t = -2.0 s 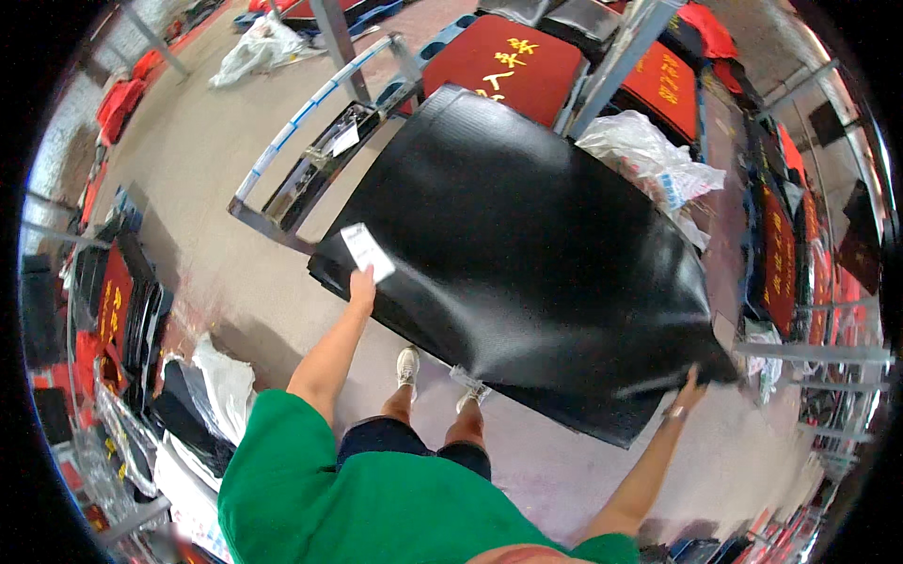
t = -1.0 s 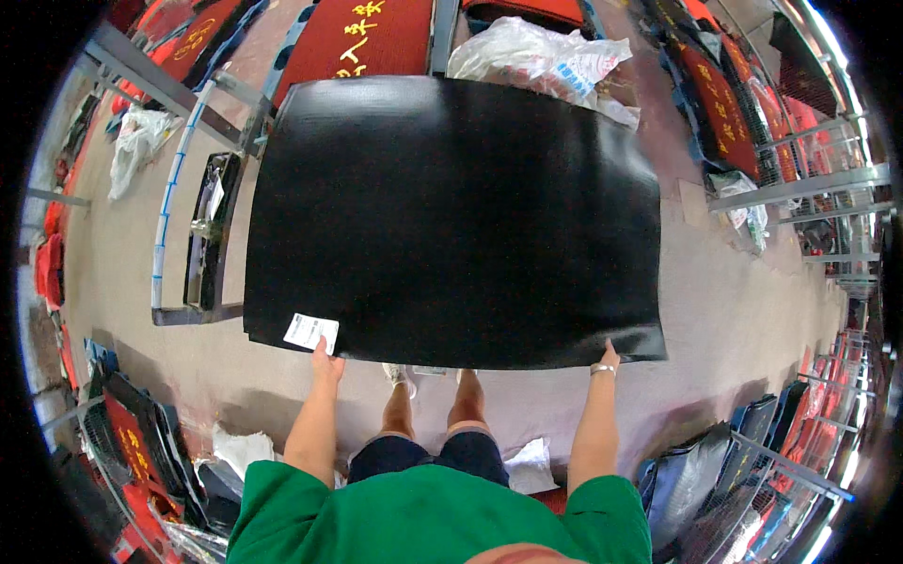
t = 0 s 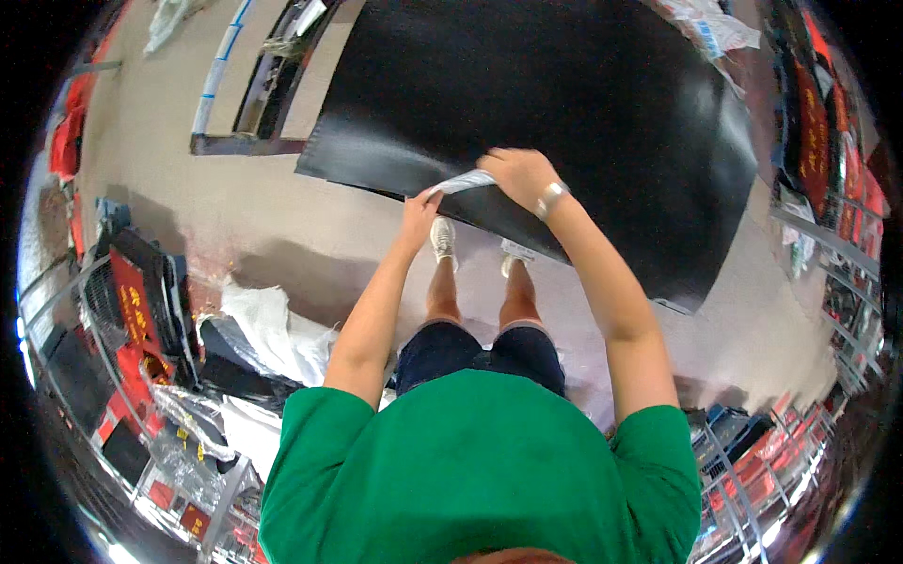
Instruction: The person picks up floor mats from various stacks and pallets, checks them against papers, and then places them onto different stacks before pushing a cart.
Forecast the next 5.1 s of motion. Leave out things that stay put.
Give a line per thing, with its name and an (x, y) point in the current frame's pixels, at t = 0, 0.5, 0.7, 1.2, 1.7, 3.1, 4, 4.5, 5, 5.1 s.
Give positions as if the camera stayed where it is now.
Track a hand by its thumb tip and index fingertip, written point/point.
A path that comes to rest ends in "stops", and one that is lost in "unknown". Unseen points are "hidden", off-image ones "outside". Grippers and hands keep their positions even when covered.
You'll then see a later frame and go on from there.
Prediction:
large black mat: (543, 120) (563, 126) (420, 21) stops
single white shipping label: (460, 182) (547, 244) (537, 256) hidden hidden hidden hidden hidden hidden hidden
bunch of shipping labels: (308, 17) (308, 17) (308, 17) (308, 17) (308, 17) (234, 108) (160, 161) (142, 182) (113, 195) (112, 189)
metal bulldog clip: hidden hidden hidden hidden hidden (188, 153) (134, 188) (109, 224) (84, 240) (84, 239)
left hand: (436, 196)/(439, 190) (467, 159)/(465, 130) (425, 198)/(422, 182) (375, 304)/(372, 292) (285, 324)/(287, 315) (176, 140)/(195, 136) (125, 191)/(136, 186) (99, 218)/(111, 211) (76, 240)/(85, 227) (75, 240)/(85, 227)
right hand: (496, 175)/(494, 172) (546, 271)/(544, 266) (548, 266)/(545, 259) (557, 236)/(551, 233) (359, 178)/(359, 182) (148, 85)/(135, 79) (134, 95)/(123, 101) (83, 162)/(74, 175) (61, 204)/(58, 208) (61, 214)/(59, 212)

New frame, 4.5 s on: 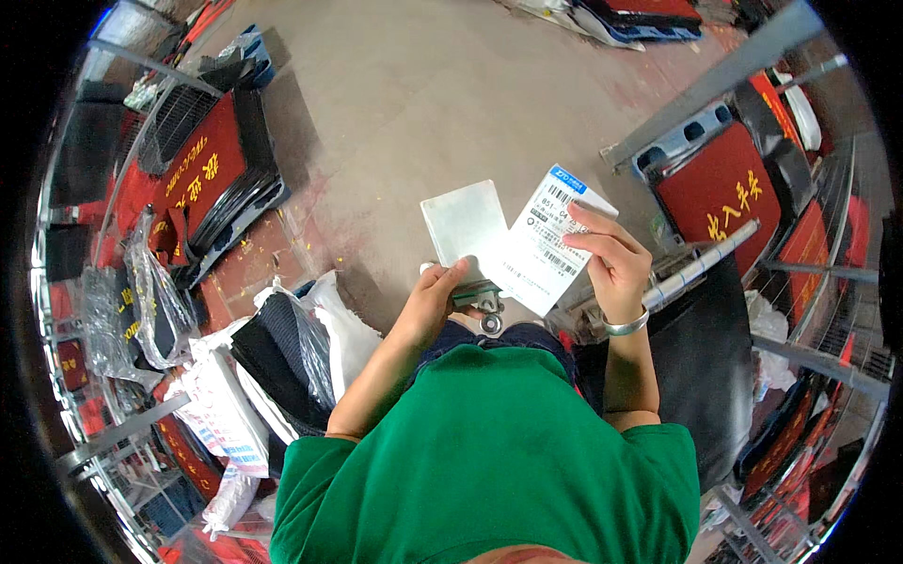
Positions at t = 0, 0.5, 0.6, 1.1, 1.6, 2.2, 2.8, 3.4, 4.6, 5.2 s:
bunch of shipping labels: (468, 228) (395, 158) (400, 150) (472, 196) (626, 344) (630, 405) (645, 359) (664, 330) (636, 209) (673, 248)
metal bulldog clip: (480, 300) (362, 202) (362, 200) (411, 251) (569, 335) hidden hidden hidden hidden hidden
single white shipping label: hidden hidden hidden hidden hidden hidden hidden hidden (716, 239) (735, 444)
left hand: (459, 258)/(481, 276) (336, 169)/(370, 180) (332, 165)/(369, 177) (416, 220)/(420, 221) (557, 343)/(564, 324) (613, 318)/(618, 311) (665, 336)/(692, 316) (684, 332)/(687, 299) (666, 294)/(674, 274) (705, 293)/(703, 283)
right hand: (589, 244)/(571, 235) (440, 146)/(426, 135) (414, 150)/(414, 136) (447, 195)/(451, 175) (641, 375)/(636, 373) (645, 429)/(643, 427) (717, 380)/(718, 371) (746, 369)/(747, 369) (746, 347)/(756, 339) (714, 444)/(710, 440)

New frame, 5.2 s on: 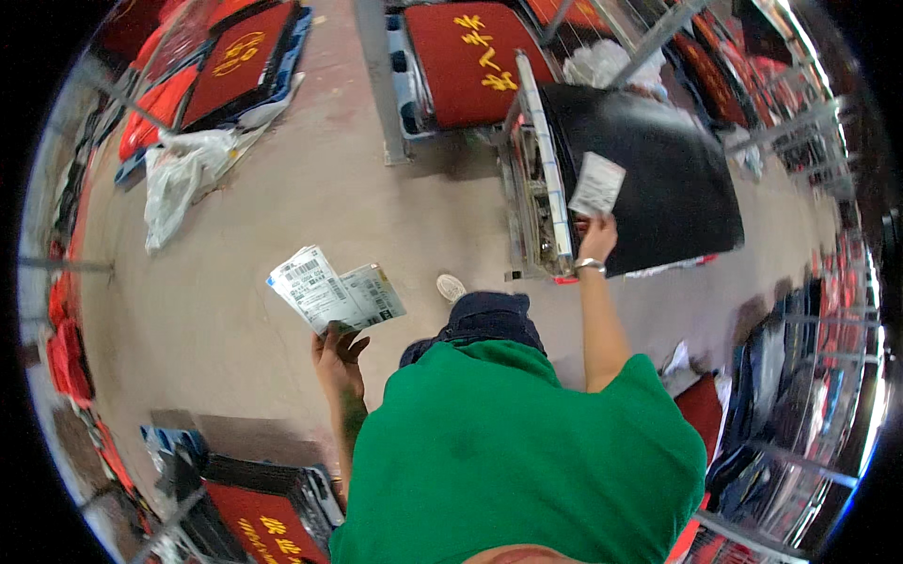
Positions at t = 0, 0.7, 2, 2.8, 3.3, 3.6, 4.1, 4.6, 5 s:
bunch of shipping labels: (332, 292) (348, 237) (119, 309) (78, 333) (77, 363) (70, 379) (84, 443) (108, 500) (114, 516)
left hand: (328, 330)/(329, 318) (342, 267)/(341, 260) (131, 324)/(135, 313) (83, 344)/(84, 337) (81, 364)/(82, 359) (73, 382)/(75, 377) (84, 442)/(84, 438) (107, 495)/(106, 494) (114, 516)/(114, 512)
right hand: (584, 215)/(579, 218) (538, 189)/(538, 194) (126, 294)/(122, 296) (67, 317)/(64, 315) (73, 356)/(74, 357) (67, 377)/(68, 376) (72, 437)/(72, 441) (96, 487)/(97, 490) (107, 510)/(108, 511)

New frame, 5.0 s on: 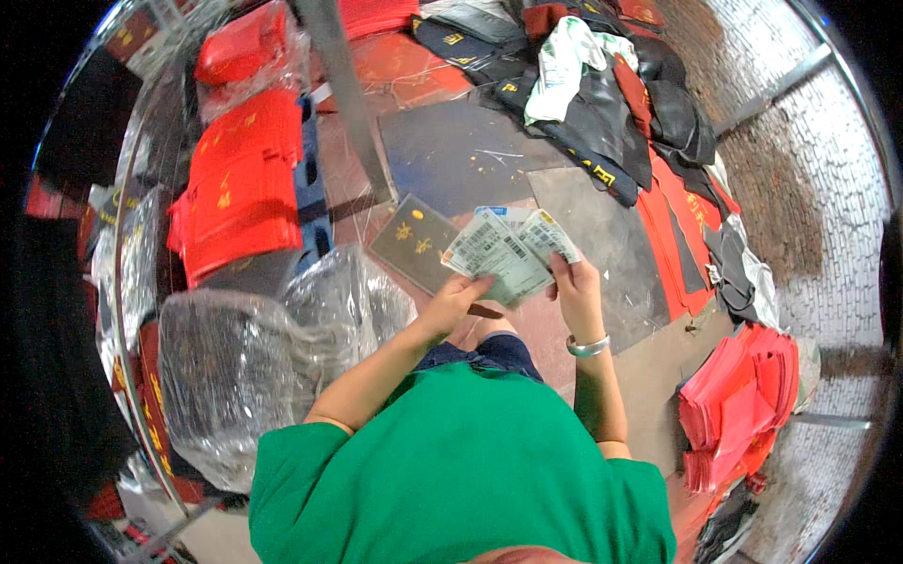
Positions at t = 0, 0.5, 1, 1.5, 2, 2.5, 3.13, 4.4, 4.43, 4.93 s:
bunch of shipping labels: (508, 254) (503, 111) (467, 13) outside outside outside (272, 7) (258, 55) stops
red mat with round gold emblem: (243, 42) (243, 42) (243, 42) (243, 42) (243, 42) (243, 42) (243, 42) (243, 40) (243, 40) (228, 21)
left hand: (487, 276)/(498, 280) (489, 128)/(492, 137) outside outside outside outside (280, 6)/(282, 6) (269, 41)/(272, 44) stops
right hand: (556, 262)/(550, 259) (531, 89)/(526, 85) (484, 27)/(477, 32) outside outside outside outside (264, 55)/(267, 58) (263, 55)/(266, 58) (235, 6)/(234, 9)

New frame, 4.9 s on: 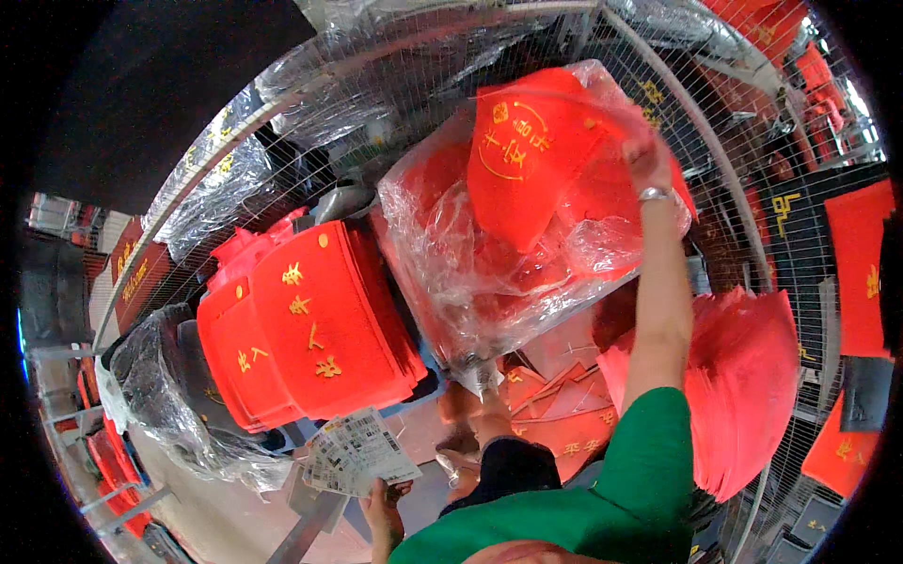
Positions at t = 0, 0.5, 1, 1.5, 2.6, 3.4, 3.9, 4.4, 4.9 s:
bunch of shipping labels: (356, 453) (315, 495) outside outside outside outside outside outside outside
red mat with round gold emblem: (607, 120) (734, 261) outside outside (401, 553) outside outside outside outside
red mat with row of gold characters: (313, 321) (313, 321) (313, 321) (313, 321) (324, 320) outside outside outside (181, 547)
left hand: (377, 480)/(379, 473) (339, 521)/(351, 509) outside outside outside outside outside outside outside

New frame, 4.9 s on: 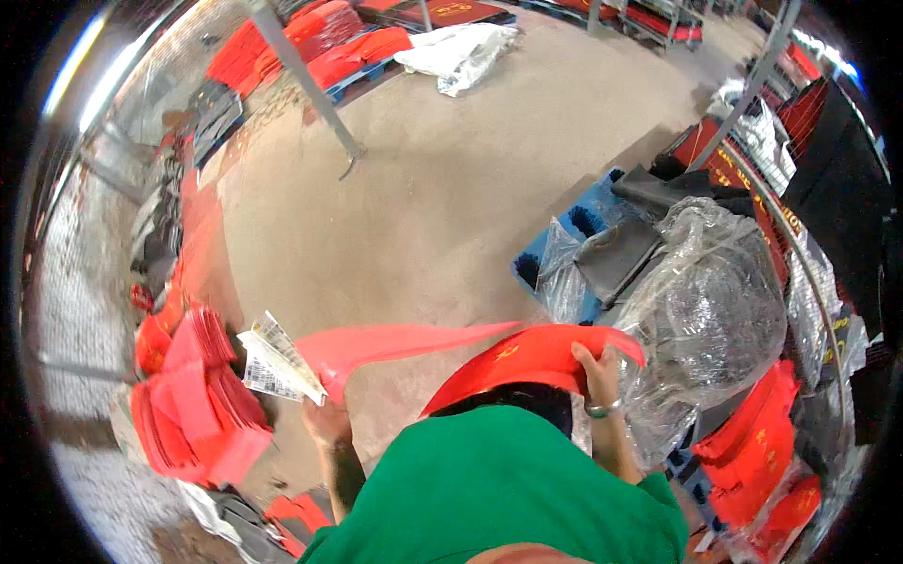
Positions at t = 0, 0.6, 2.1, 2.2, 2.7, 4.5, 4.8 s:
bunch of shipping labels: (279, 362) (413, 59) outside outside (672, 4) (665, 16) (670, 24)
red mat with round gold emblem: (395, 345) (455, 118) (643, 33) (648, 34) (675, 28) (683, 8) (683, 8)
red mat with row of gold characters: (529, 360) (573, 161) (683, 53) (683, 52) (711, 49) (688, 8) (671, 14)
left hand: (303, 389)/(306, 374) (413, 74)/(418, 72) outside outside (672, 6)/(673, 8) (670, 18)/(668, 20) (676, 26)/(675, 28)
right hand: (578, 350)/(578, 345) (627, 135)/(626, 138) (704, 57)/(703, 59) (702, 52)/(701, 52) (726, 51)/(732, 55) outside (684, 24)/(683, 26)

